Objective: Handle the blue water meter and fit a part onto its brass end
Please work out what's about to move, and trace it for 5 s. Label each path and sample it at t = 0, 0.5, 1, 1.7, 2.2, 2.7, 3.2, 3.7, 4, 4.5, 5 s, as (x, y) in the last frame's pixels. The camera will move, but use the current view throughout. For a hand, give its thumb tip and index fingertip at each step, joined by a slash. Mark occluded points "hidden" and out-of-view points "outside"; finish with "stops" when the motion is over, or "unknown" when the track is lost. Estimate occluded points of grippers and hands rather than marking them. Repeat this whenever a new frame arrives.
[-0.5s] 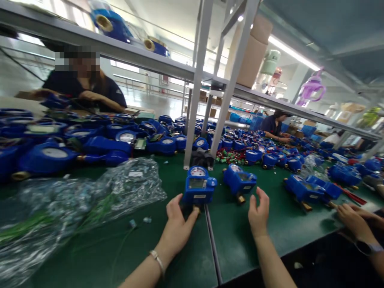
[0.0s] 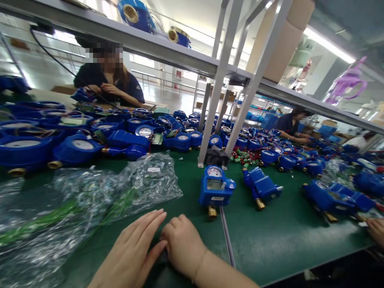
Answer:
blue water meter with brass ends: (215, 189) (215, 189) (221, 188) (227, 187) (223, 183) (224, 182) (229, 179) (238, 183) stops
small light-blue plastic seal: (198, 219) (228, 225) (261, 232) hidden hidden hidden hidden (257, 219) (251, 219) (247, 216) (237, 221)
thin green sealing wire: hidden hidden hidden hidden hidden hidden (228, 202) (236, 201) (235, 202) (232, 205) (229, 209)
left hand: (165, 245)/(167, 223) (197, 236)/(200, 244) (214, 174)/(217, 170) (220, 193)/(220, 196) (219, 195)/(222, 202) (219, 196)/(222, 202) (226, 206)/(222, 216) (229, 215)/(225, 223) unknown
right hand: (165, 238)/(164, 239) (231, 243)/(228, 223) (251, 240)/(242, 233) (242, 194)/(238, 195) (239, 198)/(234, 194) (236, 198)/(231, 197) (243, 199)/(236, 191) (251, 220)/(251, 215) (253, 219)/(248, 216) (250, 219)/(247, 211) (238, 224)/(233, 218)

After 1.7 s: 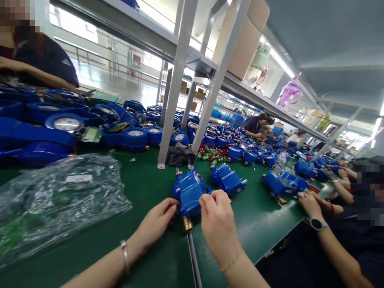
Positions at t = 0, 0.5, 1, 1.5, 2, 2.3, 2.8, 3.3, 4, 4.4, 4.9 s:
blue water meter with brass ends: (190, 194) (183, 190) (184, 188) (190, 185) (200, 189) stops
small light-blue plastic seal: hidden hidden hidden hidden (222, 226) (216, 229) (211, 227) (199, 236) (199, 236) (197, 236) (202, 238)
thin green sealing wire: hidden hidden hidden (190, 213) (200, 209) (198, 212) (195, 217) (191, 222) (192, 220) (193, 218) (195, 237)
left hand: (181, 203)/(182, 206) (179, 206)/(183, 214) (180, 207)/(184, 214) (188, 219)/(182, 233) (190, 231)/(184, 242) unknown
right hand: (205, 201)/(201, 203) (203, 206)/(197, 202) (199, 207)/(194, 206) (208, 205)/(201, 198) (216, 228)/(217, 222) (218, 228)/(213, 225) (214, 229)/(212, 220) (201, 239)/(195, 233) (201, 240)/(194, 233) (199, 241)/(195, 231) (204, 242)/(203, 235)

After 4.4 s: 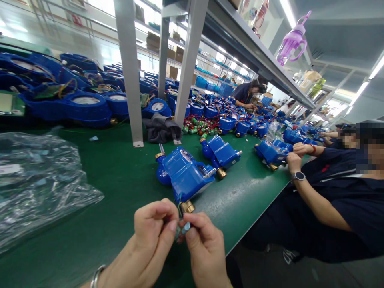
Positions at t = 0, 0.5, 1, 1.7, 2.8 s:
small light-blue plastic seal: (186, 228) (192, 230) (195, 226) (190, 230) (189, 230)
thin green sealing wire: (179, 206) (185, 223) (187, 224) hidden hidden
left hand: (170, 223)/(169, 214) (178, 219)/(176, 206) (183, 218)/(179, 207) (183, 217)/(180, 207) (183, 223)/(184, 214)
right hand: (189, 230)/(183, 220) (195, 232)/(193, 222) (197, 231)/(196, 219) (193, 231)/(186, 221) (194, 236)/(189, 216)

